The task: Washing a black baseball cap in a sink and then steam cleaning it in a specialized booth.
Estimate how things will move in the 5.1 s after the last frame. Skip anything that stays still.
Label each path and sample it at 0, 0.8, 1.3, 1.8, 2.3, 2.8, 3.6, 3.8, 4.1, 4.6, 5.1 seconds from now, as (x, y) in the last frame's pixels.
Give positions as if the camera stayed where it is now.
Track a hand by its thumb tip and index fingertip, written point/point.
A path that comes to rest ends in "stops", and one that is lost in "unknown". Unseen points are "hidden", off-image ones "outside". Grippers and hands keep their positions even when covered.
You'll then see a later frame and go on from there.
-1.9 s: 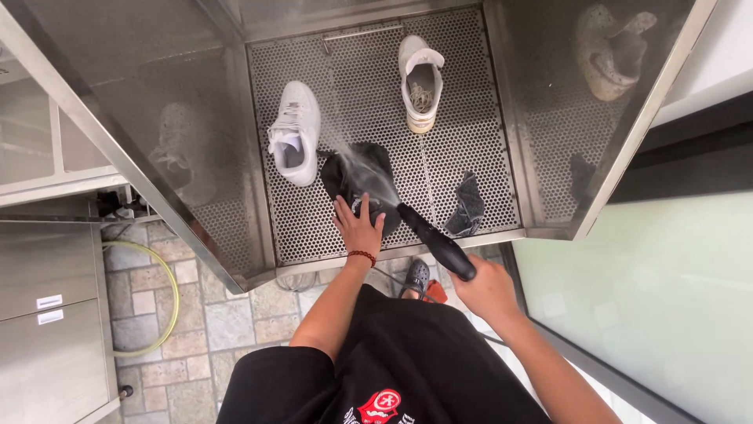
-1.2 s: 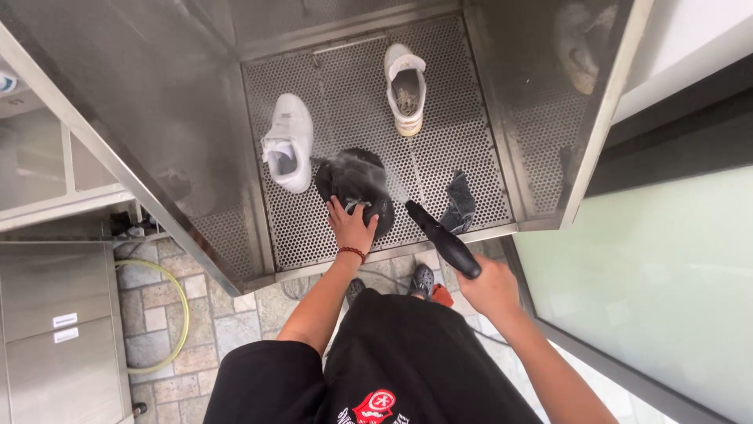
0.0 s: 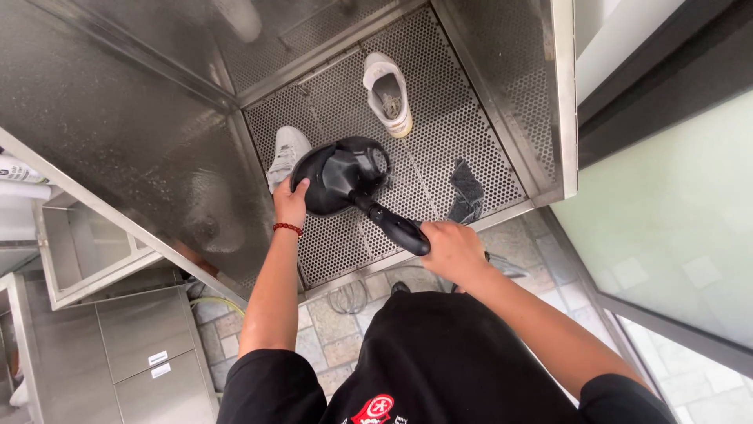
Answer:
black baseball cap: (339, 174) (331, 178) (331, 177) (325, 175) (324, 172) (333, 156) (322, 158) (336, 170) (335, 177) stops
black spray gun: (397, 226) (390, 235) (399, 220) (407, 231) (410, 229) (440, 217) (415, 229) (412, 229) (415, 232) (413, 230) (421, 229)
left hand: (307, 181)/(306, 176) (290, 181)/(296, 187) (302, 184)/(303, 178) (300, 185)/(300, 180) (299, 186)/(300, 184) (298, 169)/(293, 160) (300, 160)/(302, 138) (309, 180)/(310, 159) (312, 192)/(312, 170) (310, 203)/(304, 180) (323, 202)/(322, 179)
right hand: (429, 251)/(430, 238) (422, 255)/(420, 240) (432, 242)/(432, 228) (442, 250)/(440, 237) (444, 251)/(443, 238) (468, 248)/(470, 238) (448, 250)/(448, 238) (446, 249)/(445, 237) (451, 250)/(450, 236) stops

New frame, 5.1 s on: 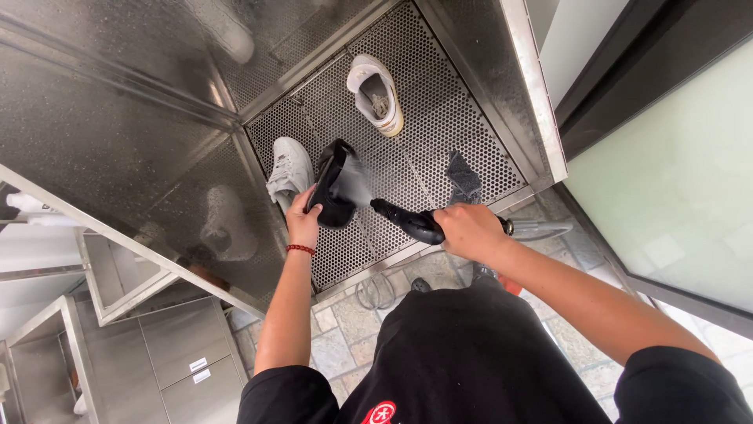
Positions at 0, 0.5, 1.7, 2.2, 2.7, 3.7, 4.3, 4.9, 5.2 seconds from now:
black baseball cap: (333, 184) (331, 179) (354, 174) stops
black spray gun: (414, 224) (460, 212) (415, 227) (438, 242) (461, 264) (406, 212) (422, 236) (439, 240) (443, 253)
left hand: (322, 206)/(318, 184) (305, 208)/(301, 194) (372, 211)/(369, 205) (375, 206)/(373, 200) (372, 206)/(370, 198) (372, 205)/(370, 198) (371, 206)/(371, 201) (372, 212)/(371, 201) (374, 215)/(373, 200)
right hand: (448, 239)/(445, 225) (477, 241)/(486, 235) (438, 251)/(441, 243) (461, 272)/(468, 265) (482, 293)/(486, 277) (425, 234)/(431, 229) (450, 267)/(453, 261) (462, 270)/(470, 265) (461, 283)/(473, 276)

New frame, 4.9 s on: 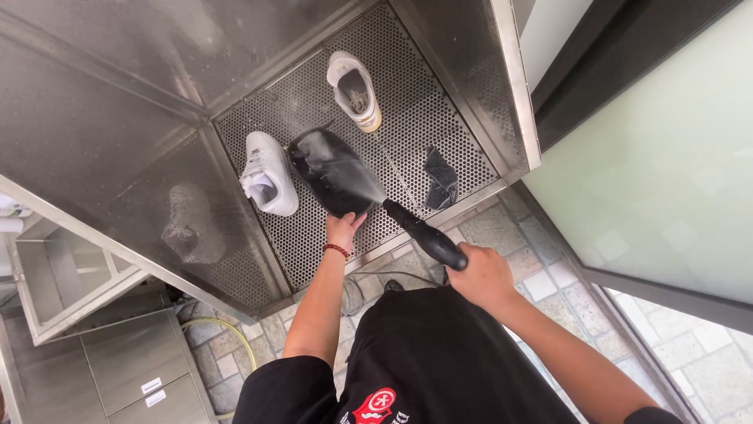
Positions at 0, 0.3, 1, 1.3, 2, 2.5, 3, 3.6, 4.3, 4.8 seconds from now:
black baseball cap: (331, 172) (336, 172) (339, 175) (337, 176) (340, 176) (338, 176) (286, 131) (242, 78) (345, 178) (321, 184)
black spray gun: (427, 237) (431, 249) (423, 249) (417, 244) (435, 234) (405, 223) (462, 217) (452, 232) (415, 254) (414, 257)
left hand: (353, 213)/(352, 202) (355, 216)/(354, 201) (358, 219)/(357, 207) (357, 221)/(358, 212) (357, 224)/(357, 209) (356, 224)/(357, 211) (264, 175)/(261, 155) (168, 99)/(180, 88) (327, 170)/(334, 160) (301, 175)/(313, 163)
right hand: (450, 265)/(458, 260) (450, 278)/(461, 271) (441, 274)/(446, 262) (436, 269)/(441, 262) (450, 265)/(460, 262) (426, 246)/(432, 242) (470, 249)/(484, 240) (460, 263)/(471, 267) (446, 272)/(447, 263) (447, 278)/(451, 270)

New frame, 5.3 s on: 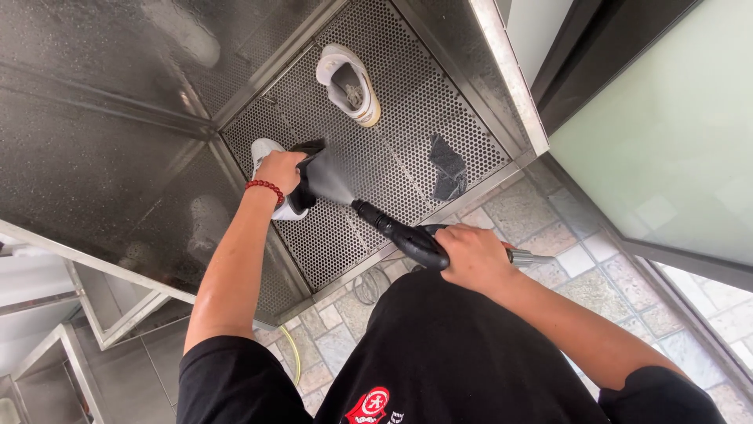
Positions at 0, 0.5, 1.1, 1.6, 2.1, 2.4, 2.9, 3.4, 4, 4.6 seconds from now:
black baseball cap: (306, 174) (308, 175) (307, 174) (303, 176) (300, 179) (294, 176) (277, 127) (265, 125) (258, 144) (247, 131)
black spray gun: (407, 238) (405, 241) (403, 242) (402, 239) (398, 232) (405, 241) (431, 228) (410, 251) (399, 252) (398, 241)
left hand: (295, 170)/(306, 157) (291, 171)/(305, 160) (291, 171)/(306, 158) (289, 172)/(302, 159) (288, 176)/(301, 161) (278, 172)/(289, 156) (241, 146)/(260, 128) (238, 140)/(239, 118) (224, 151)/(221, 129) (238, 153)/(245, 131)
right hand: (447, 262)/(446, 248) (445, 260)/(443, 248) (441, 262)/(438, 248) (439, 261)/(438, 247) (429, 252)/(432, 240) (440, 260)/(438, 246) (462, 254)/(462, 239) (440, 268)/(449, 260) (428, 269)/(435, 256) (427, 257)/(434, 245)

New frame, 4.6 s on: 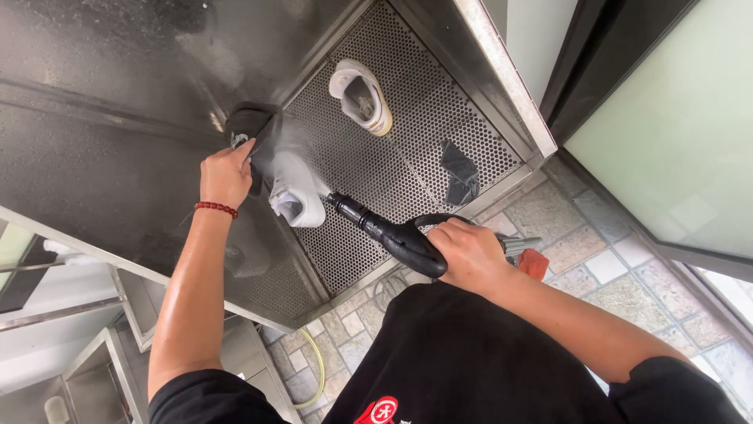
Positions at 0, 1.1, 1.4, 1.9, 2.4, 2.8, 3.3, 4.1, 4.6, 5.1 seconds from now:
black baseball cap: (254, 139) (373, 178) (372, 169) (348, 150) (350, 145) (358, 153) (350, 162) (359, 169) stops
black spray gun: (399, 240) (476, 223) (483, 222) (477, 228) (495, 243) (494, 249) (512, 252) (515, 251) (524, 244) (512, 247)
left hand: (246, 160)/(252, 139) (380, 219)/(358, 214) (364, 197)/(366, 190) (335, 175)/(347, 157) (342, 166)/(353, 149) (344, 178)/(358, 160) (332, 181)/(349, 162) (335, 189)/(355, 173) stops
right hand: (428, 255)/(434, 243) (499, 253)/(503, 240) (498, 253)/(505, 238) (499, 261)/(506, 248) (515, 277)/(521, 267) (517, 284)/(520, 267) (528, 284)/(535, 274) (530, 281)/(538, 270) (540, 275)/(552, 265) (532, 275)/(536, 258)

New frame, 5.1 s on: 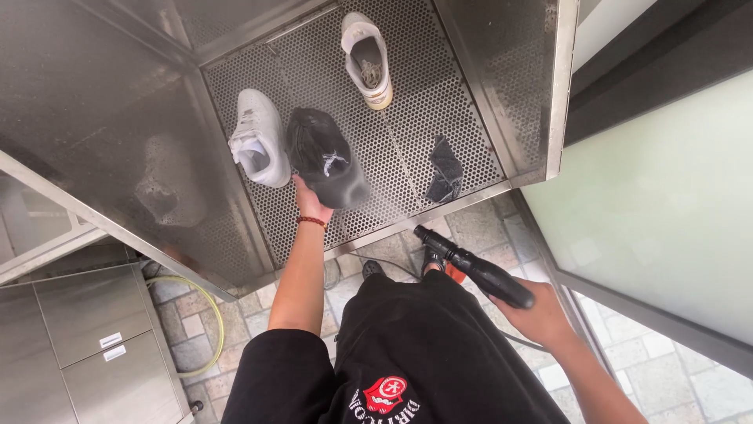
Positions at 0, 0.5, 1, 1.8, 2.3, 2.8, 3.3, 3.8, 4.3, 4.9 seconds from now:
black baseball cap: (325, 159) (327, 168) (319, 120) (339, 160) (339, 165) (341, 162) (315, 125) (331, 114) (323, 124) (321, 129)
black spray gun: (479, 270) (481, 245) (470, 251) (473, 228) (467, 222) (469, 233) (478, 250) (464, 241) (453, 236) (453, 235)
left hand: (293, 174)/(315, 162) (293, 176)/(317, 164) (327, 155)/(323, 136) (373, 177)/(369, 179) (377, 180)/(374, 177) (345, 154)/(353, 158) (273, 97)/(283, 89) (331, 146)/(336, 148) (325, 159)/(328, 156) (330, 148)/(335, 145)
right hand: (494, 299)/(498, 283) (489, 277)/(497, 259) (479, 282)/(485, 266) (478, 258)/(490, 255) (476, 252)/(488, 248) (476, 265)/(483, 253) (482, 282)/(490, 273) (468, 272)/(478, 261) (458, 265)/(468, 258) (462, 264)/(471, 261)

